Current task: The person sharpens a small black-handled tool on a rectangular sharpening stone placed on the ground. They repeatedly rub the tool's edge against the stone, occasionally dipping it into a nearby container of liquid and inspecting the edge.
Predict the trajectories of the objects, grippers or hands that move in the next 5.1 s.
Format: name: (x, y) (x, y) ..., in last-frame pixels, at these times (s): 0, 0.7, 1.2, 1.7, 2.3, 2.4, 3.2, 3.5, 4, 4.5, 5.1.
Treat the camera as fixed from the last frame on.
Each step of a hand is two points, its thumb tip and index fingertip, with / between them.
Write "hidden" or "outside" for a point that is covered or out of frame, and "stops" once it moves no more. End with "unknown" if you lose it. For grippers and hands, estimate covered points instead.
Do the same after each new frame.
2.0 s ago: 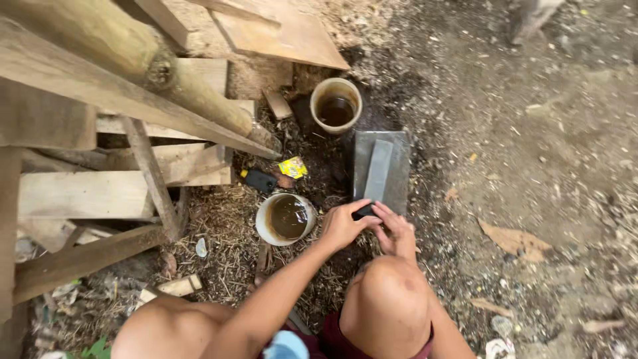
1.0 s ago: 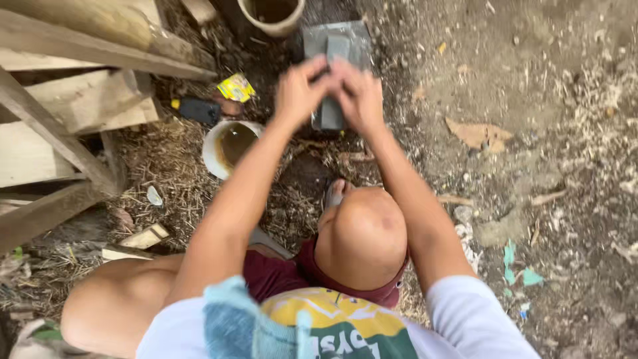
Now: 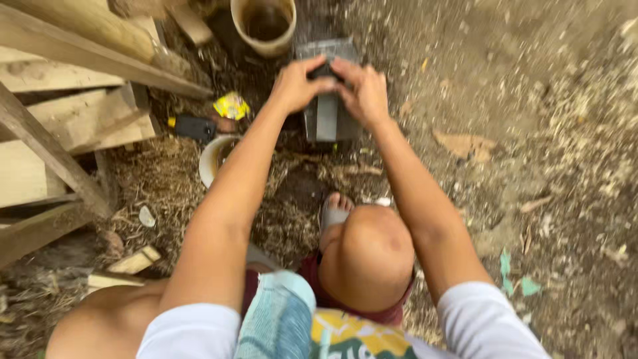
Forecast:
black blade holder with metal blade: (324, 71) (331, 88) (331, 64) (329, 75) (329, 145) (327, 86) (326, 120) (326, 90) (316, 113) (337, 140) (340, 78)
left hand: (332, 88)/(321, 56) (320, 107)/(326, 93) (320, 95)/(323, 78) (320, 96)/(324, 78) (316, 130)/(320, 111) (317, 102)/(320, 81) (318, 117)/(324, 94) (319, 97)/(317, 94) (309, 120)/(308, 98) (325, 133)/(331, 114) (326, 97)/(332, 84)
right hand: (335, 89)/(334, 66) (338, 107)/(342, 92) (335, 98)/(343, 79) (335, 100)/(342, 83) (332, 135)/(335, 119) (335, 106)/(337, 94) (336, 119)/(338, 103) (330, 99)/(338, 85) (328, 116)/(333, 100) (337, 133)/(345, 117) (340, 97)/(347, 86)

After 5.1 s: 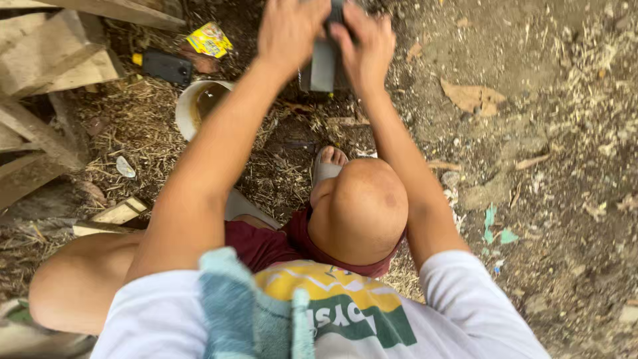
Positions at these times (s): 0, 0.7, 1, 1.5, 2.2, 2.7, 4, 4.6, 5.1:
black blade holder with metal blade: (334, 16) (322, 99) (314, 24) (309, 34) (212, 91) hidden (241, 100) (265, 77) (300, 45)
rectangular grey sharpening stone: (323, 50) (323, 50) (323, 50) (323, 50) (323, 50) (323, 50) (320, 11) (333, 62) (333, 62)
left hand: (317, 41)/(325, 23) (310, 88)/(314, 66) (301, 44)/(307, 23) (294, 37)/(299, 12) (204, 98)/(197, 91) (234, 105)/(234, 100) (229, 116)/(227, 100) (243, 98)/(238, 84) (309, 75)/(295, 48)
right hand: (334, 41)/(343, 27) (329, 98)/(331, 75) (328, 59)/(330, 33) (336, 29)/(324, 15) outside (232, 103)/(231, 141) (316, 69)/(354, 5) (351, 62)/(358, 63) (344, 39)/(315, 54)

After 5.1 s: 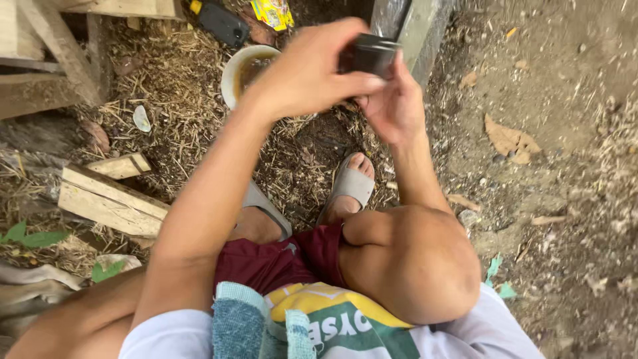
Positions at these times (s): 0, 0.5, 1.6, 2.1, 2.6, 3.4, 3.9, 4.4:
black blade holder with metal blade: (369, 56) outside (288, 31) (282, 32) (275, 42) (227, 45) (232, 39) (235, 16)
left hand: (369, 89)/(362, 56) outside (316, 60)/(293, 5) (279, 67)/(257, 11) (276, 69)/(253, 15) outside/(199, 16) outside/(204, 9) outside
right hand: (406, 63)/(372, 68) outside outside outside/(297, 6) outside/(295, 15) (237, 86)/(251, 25) (240, 81)/(258, 17) (249, 56)/(267, 0)

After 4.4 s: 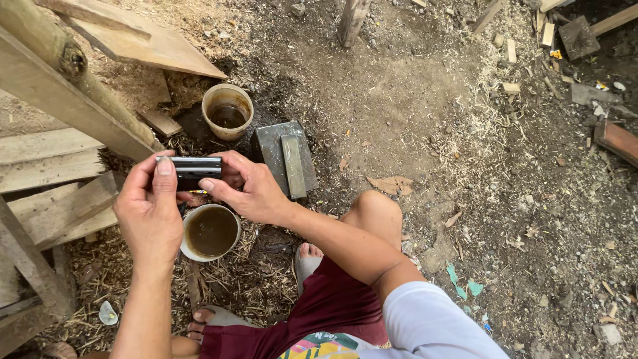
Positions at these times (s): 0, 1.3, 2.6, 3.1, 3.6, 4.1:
black blade holder with metal blade: (194, 172) (202, 176) (210, 169) (209, 175) (187, 188) (189, 176)
left hand: (166, 161)/(173, 154) (157, 153)/(185, 170) (215, 173)/(195, 161) (212, 175)/(194, 168) (152, 163)/(185, 172) (208, 185)/(178, 170)
right hand: (206, 186)/(207, 161) (208, 185)/(205, 155) (230, 143)/(212, 155) (228, 144)/(210, 161) (202, 199)/(201, 171) (211, 183)/(195, 158)

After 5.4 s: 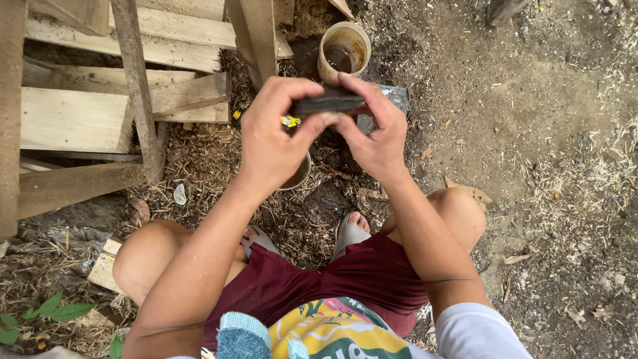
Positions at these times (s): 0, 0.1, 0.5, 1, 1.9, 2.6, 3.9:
black blade holder with metal blade: (327, 103) (317, 89) (320, 87) (326, 87) (330, 97) (358, 121) (351, 94)
left hand: (330, 109)/(314, 84) (316, 96)/(299, 75) (316, 97)/(306, 69) (324, 106)/(306, 62) (344, 125)/(335, 79) (341, 127)/(316, 81) (345, 104)/(335, 86)
right hand: (334, 114)/(342, 76) (330, 112)/(340, 81) (341, 107)/(343, 85) (345, 100)/(344, 81) (347, 99)/(332, 74) (360, 96)/(313, 97) (418, 88)/(419, 101)

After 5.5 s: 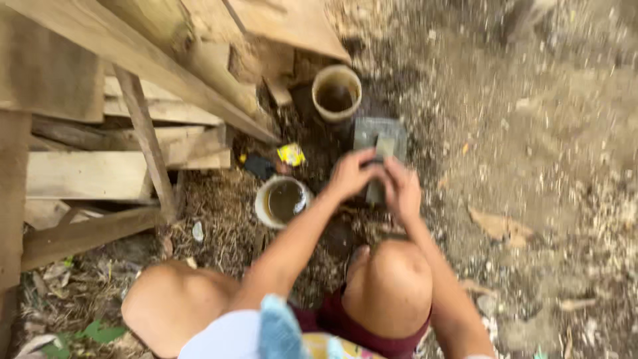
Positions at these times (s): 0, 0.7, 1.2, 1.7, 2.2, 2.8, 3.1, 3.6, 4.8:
black blade holder with metal blade: (372, 163) (367, 167) (379, 169) (369, 140) (374, 161) (368, 167) (367, 175) (362, 186) (369, 166)
left hand: (380, 179)/(374, 161) (384, 162)/(375, 141) (374, 178)/(374, 164) (369, 164)/(375, 151) (373, 172)/(373, 157) (374, 168)/(374, 157) (373, 170)/(376, 158) stops
right hand: (393, 183)/(389, 170) (383, 167)/(387, 150) (384, 150)/(387, 155) (379, 132)/(384, 145) (382, 141)/(385, 153) (381, 139)/(386, 154) (382, 139)/(387, 153) (378, 147)/(383, 161) (380, 139)/(384, 154)

